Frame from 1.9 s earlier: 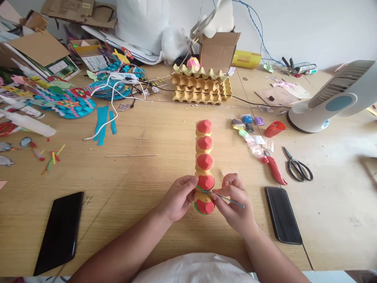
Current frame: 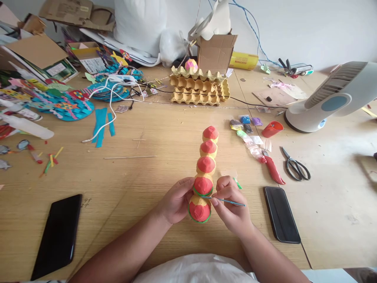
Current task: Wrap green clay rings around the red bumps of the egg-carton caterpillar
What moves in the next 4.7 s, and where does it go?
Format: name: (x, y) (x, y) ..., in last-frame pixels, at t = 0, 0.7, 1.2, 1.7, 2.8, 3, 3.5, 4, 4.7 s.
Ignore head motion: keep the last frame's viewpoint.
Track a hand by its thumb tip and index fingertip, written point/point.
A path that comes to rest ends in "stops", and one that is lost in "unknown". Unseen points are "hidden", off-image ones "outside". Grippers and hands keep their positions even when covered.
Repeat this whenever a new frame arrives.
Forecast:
blue sculpting tool: (227, 201) (226, 200) (228, 198) (228, 197) (225, 191) (225, 191) stops
left hand: (195, 177)/(201, 190) (196, 177)/(198, 193) (197, 179)/(196, 196) (196, 181)/(195, 196) (196, 178)/(205, 181) (198, 182)/(202, 182) (199, 187)/(203, 185) (200, 189)/(202, 188) (196, 182)/(199, 186)
right hand: (213, 197)/(214, 202) (214, 196)/(216, 202) (215, 196)/(216, 200) (216, 196)/(218, 201) (213, 187)/(211, 184) (211, 187)/(210, 184) (212, 187)/(210, 186) (210, 187)/(208, 188) (210, 189)/(208, 190)

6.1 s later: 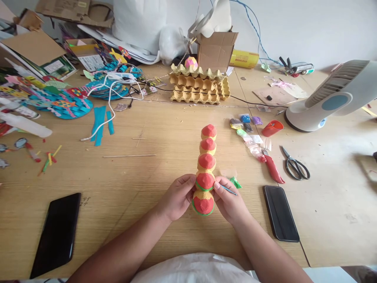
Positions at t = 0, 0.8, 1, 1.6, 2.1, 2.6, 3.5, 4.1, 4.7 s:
red and yellow egg-carton caterpillar: (206, 167) (203, 169) (199, 170) stops
blue sculpting tool: (226, 188) (220, 185) (217, 187) (246, 181) (236, 174) (228, 183) (219, 191) (221, 194) (223, 174)
small piece of green clay: hidden hidden hidden hidden hidden (215, 184) (205, 193) (205, 192) (223, 181)
left hand: (195, 175)/(199, 186) (195, 181)/(191, 171) (194, 184)/(196, 171) (186, 185)/(194, 176) (185, 178)/(190, 172) (193, 181)/(199, 178) (204, 195)/(209, 192) (202, 193)/(208, 190) (183, 171)/(187, 168)
right hand: (214, 182)/(213, 189) (207, 183)/(205, 183) (205, 185)/(202, 188) (235, 169)/(232, 171) (229, 185)/(228, 188) (217, 185)/(216, 188) (207, 191)/(208, 200) (208, 189)/(207, 200) (227, 175)/(222, 186)

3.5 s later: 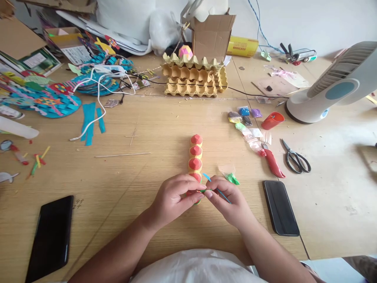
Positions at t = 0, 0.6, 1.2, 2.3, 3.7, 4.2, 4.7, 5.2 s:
blue sculpting tool: (217, 189) (219, 193) (221, 171) (231, 175) (212, 182) (220, 181) (217, 180) (217, 177)
small plastic bag of green clay: (230, 176) (230, 176) (230, 176) (230, 176) (206, 189) (207, 189) (203, 193) (202, 189)
small piece of green clay: (202, 191) (202, 190) (222, 178) (202, 186) (187, 185) (180, 183) hidden hidden
left hand: (201, 193)/(206, 190) (200, 191)/(205, 188) (179, 170)/(183, 166) (199, 187)/(204, 185) (201, 191)/(201, 189) (194, 179)/(191, 184) (199, 188)/(202, 191) (197, 182)/(199, 190)
right hand: (205, 190)/(205, 199) (205, 188)/(205, 198) (225, 172)/(220, 184) (218, 175)/(221, 181) (208, 193)/(206, 198) (206, 191)/(213, 193) (208, 195)/(214, 192) (206, 187)/(205, 186)

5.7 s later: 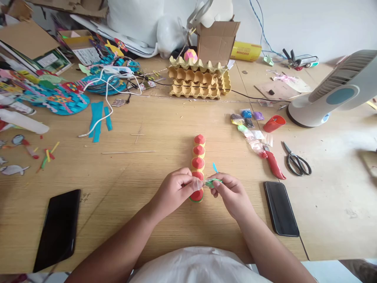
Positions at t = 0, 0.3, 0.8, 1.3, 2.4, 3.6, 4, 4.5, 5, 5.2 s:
left hand: (202, 181)/(200, 192) (205, 186)/(208, 185) (207, 189)/(209, 183) (206, 191)/(208, 187) (202, 188)/(205, 186) (185, 169)/(189, 177) (184, 161)/(187, 175) (190, 173)/(187, 166) (190, 169)/(186, 167) (199, 180)/(200, 172)
right hand: (212, 181)/(206, 183) (214, 180)/(208, 180) (209, 188)/(211, 187) (212, 188)/(209, 185) (209, 192)/(212, 190) (217, 181)/(218, 185) (216, 181)/(218, 182) (217, 180)/(218, 181) (215, 181)/(217, 182) (213, 183)/(216, 183)

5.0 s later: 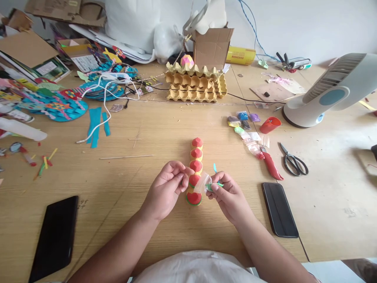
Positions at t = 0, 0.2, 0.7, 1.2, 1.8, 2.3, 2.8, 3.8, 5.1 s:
blue sculpting tool: (216, 171) (217, 172) (216, 178) (216, 178) (223, 177) (220, 178) (234, 162) (212, 178) (214, 178)
small plastic bag of green clay: (207, 186) (207, 185) (207, 189) (205, 192) (211, 196) (210, 197) (226, 176) (229, 174) (229, 174)
small piece of green clay: (182, 184) (181, 184) hidden hidden hidden hidden (184, 177) (205, 193) (204, 193)
left hand: (187, 172)/(183, 171) (196, 184)/(198, 175) (200, 187)/(191, 197) (205, 192)/(203, 199) (199, 186)/(199, 192) (203, 192)/(203, 195) (176, 166)/(190, 163) (203, 195)/(209, 189) (202, 194)/(211, 186)
right hand: (212, 184)/(214, 185) (210, 186)/(213, 186) (203, 192)/(203, 182) (205, 192)/(204, 193) (212, 187)/(216, 193) (207, 193)/(208, 200) (226, 171)/(225, 177) (209, 186)/(207, 194) (207, 191)/(207, 196)

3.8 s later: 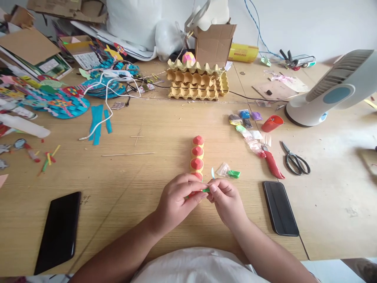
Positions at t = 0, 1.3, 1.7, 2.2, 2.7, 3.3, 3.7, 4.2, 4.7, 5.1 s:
left hand: (204, 192)/(210, 187) (203, 191)/(212, 183) (203, 192)/(212, 184) (204, 192)/(208, 187) (204, 190)/(209, 188) (204, 191)/(208, 188) (204, 192)/(210, 187) (199, 187)/(207, 179) (205, 190)/(210, 185) (199, 186)/(202, 190)
right hand: (211, 184)/(208, 191) (208, 189)/(208, 193) (209, 188)/(208, 197) (209, 186)/(208, 195) (205, 190)/(204, 192) (206, 189)/(204, 198) stops

